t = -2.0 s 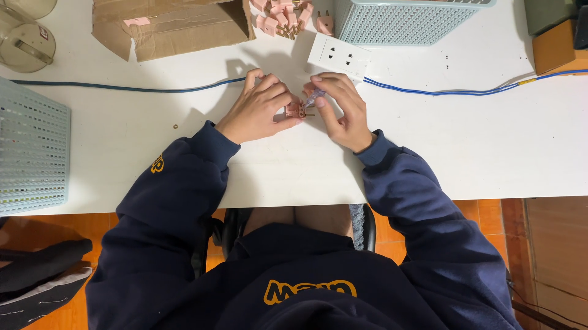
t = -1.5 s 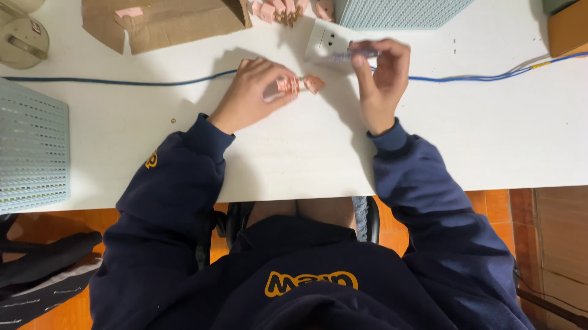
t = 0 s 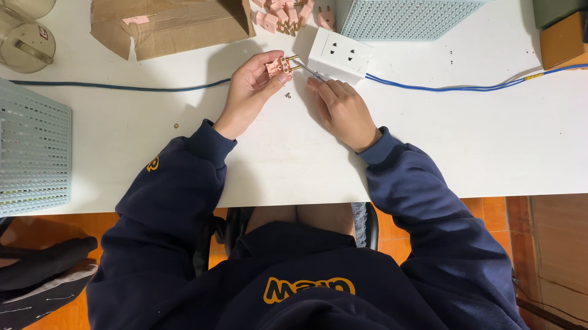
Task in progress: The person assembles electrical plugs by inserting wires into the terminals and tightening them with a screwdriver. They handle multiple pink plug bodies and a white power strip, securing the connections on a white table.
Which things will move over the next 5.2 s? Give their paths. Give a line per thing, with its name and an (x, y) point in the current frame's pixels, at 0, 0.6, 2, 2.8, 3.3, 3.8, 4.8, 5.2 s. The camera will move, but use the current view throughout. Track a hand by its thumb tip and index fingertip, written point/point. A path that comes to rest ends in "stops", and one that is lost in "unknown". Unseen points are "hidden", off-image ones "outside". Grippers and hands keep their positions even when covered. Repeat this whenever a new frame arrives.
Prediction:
pink two-pin plug: (279, 67) (300, 94) (293, 79) (269, 55) (277, 61) (284, 68) (297, 80) (293, 75)
pink plug cover: hidden (322, 78) (293, 79) (269, 55) (277, 61) (284, 68) (297, 81) hidden
left hand: (286, 76)/(283, 55) (303, 104)/(308, 82) (292, 84)/(296, 67) (267, 60)/(266, 39) (274, 68)/(276, 46) (280, 73)/(280, 53) (293, 86)/(296, 65) (293, 80)/(293, 67)
right hand: (321, 94)/(310, 83) (318, 89)/(319, 65) (306, 100)/(316, 62) (291, 99)/(290, 97) (294, 100)/(296, 98) (302, 95)/(300, 90) (308, 80)/(309, 80) (313, 75)/(300, 80)

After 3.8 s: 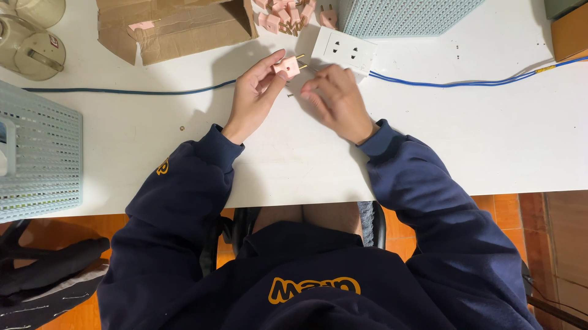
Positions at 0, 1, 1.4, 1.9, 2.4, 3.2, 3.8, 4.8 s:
pink two-pin plug: (288, 68) (301, 80) (296, 75) (278, 58) (302, 81) (301, 73) (278, 51) (274, 50)
pink plug cover: (288, 68) (301, 81) hidden hidden hidden hidden hidden hidden
left hand: (284, 74)/(284, 53) (297, 86)/(299, 65) (297, 80)/(296, 67) (275, 64)/(275, 56) (301, 84)/(309, 77) (301, 87)/(302, 76) (274, 61)/(276, 54) (273, 60)/(273, 53)
right hand: (306, 95)/(304, 90) (312, 80)/(313, 80) (316, 74)/(304, 80) (287, 95)/(293, 94) (303, 82)/(303, 80) (306, 81)/(311, 79) (326, 83)/(340, 82) (327, 79)/(328, 66)

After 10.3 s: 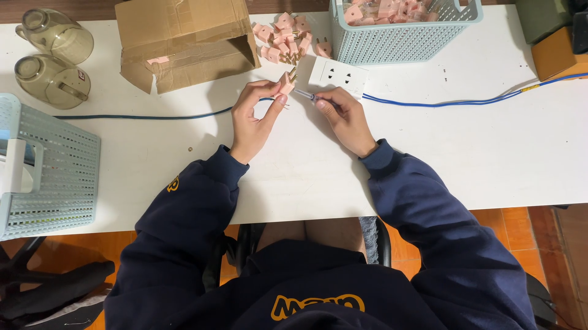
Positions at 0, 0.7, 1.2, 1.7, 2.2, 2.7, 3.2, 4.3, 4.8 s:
clear-handled screwdriver: (314, 98) (316, 100) (314, 101) (305, 110) (310, 112) (316, 114) stops
pink two-pin plug: (287, 84) (287, 85) (286, 84) (274, 80) (306, 108) (326, 96) stops
left hand: (284, 98)/(280, 88) (284, 97)/(280, 87) (281, 97)/(279, 86) (273, 90)/(261, 74) (299, 116)/(301, 107) outside outside outside outside
right hand: (317, 99)/(314, 99) (313, 105)/(316, 99) (316, 104)/(312, 104) (311, 115)/(313, 108) (304, 119)/(305, 96) (325, 103)/(327, 88) stops

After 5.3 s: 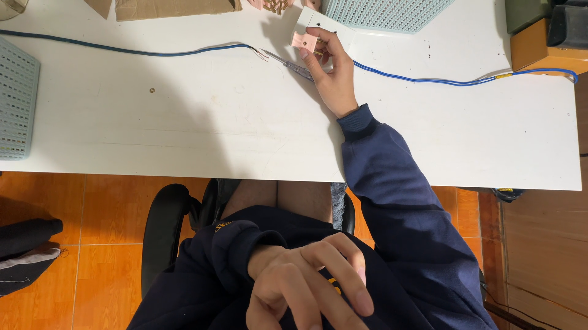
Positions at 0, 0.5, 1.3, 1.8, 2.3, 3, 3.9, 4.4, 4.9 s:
pink two-pin plug: (305, 41) (305, 42) (305, 43) (305, 42) (303, 41) (303, 41) (291, 49) (172, 14) hidden
left hand: outside/(309, 329) outside outside/(311, 329) outside/(308, 322) outside/(312, 321) outside/(318, 326) (307, 225)/(321, 223) (260, 177)/(268, 181) (244, 174)/(251, 177)
right hand: (304, 50)/(307, 34) (304, 50)/(307, 34) (303, 50)/(307, 35) (303, 51)/(306, 34) (303, 50)/(305, 34) (302, 50)/(306, 33) (296, 54)/(298, 39) (184, 23)/(187, 8) unknown

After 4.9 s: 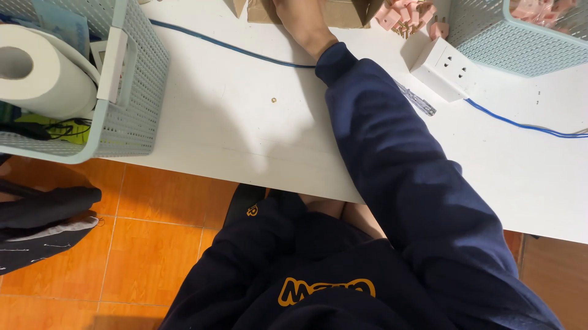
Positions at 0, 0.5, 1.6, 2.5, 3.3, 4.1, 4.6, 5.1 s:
clear-handled screwdriver: (411, 96) (411, 96) (413, 89) (447, 79) hidden (467, 96) (453, 97) (443, 93)
pink two-pin plug: hidden hidden hidden (384, 51) (393, 87) (400, 88) (398, 102) (396, 105)
left hand: (319, 187)/(323, 190) (332, 215)/(332, 215) (378, 13)/(392, 3) (389, 55)/(392, 32) (397, 96)/(409, 74) (403, 97)/(418, 74) (403, 113)/(402, 95) (400, 118)/(393, 102)

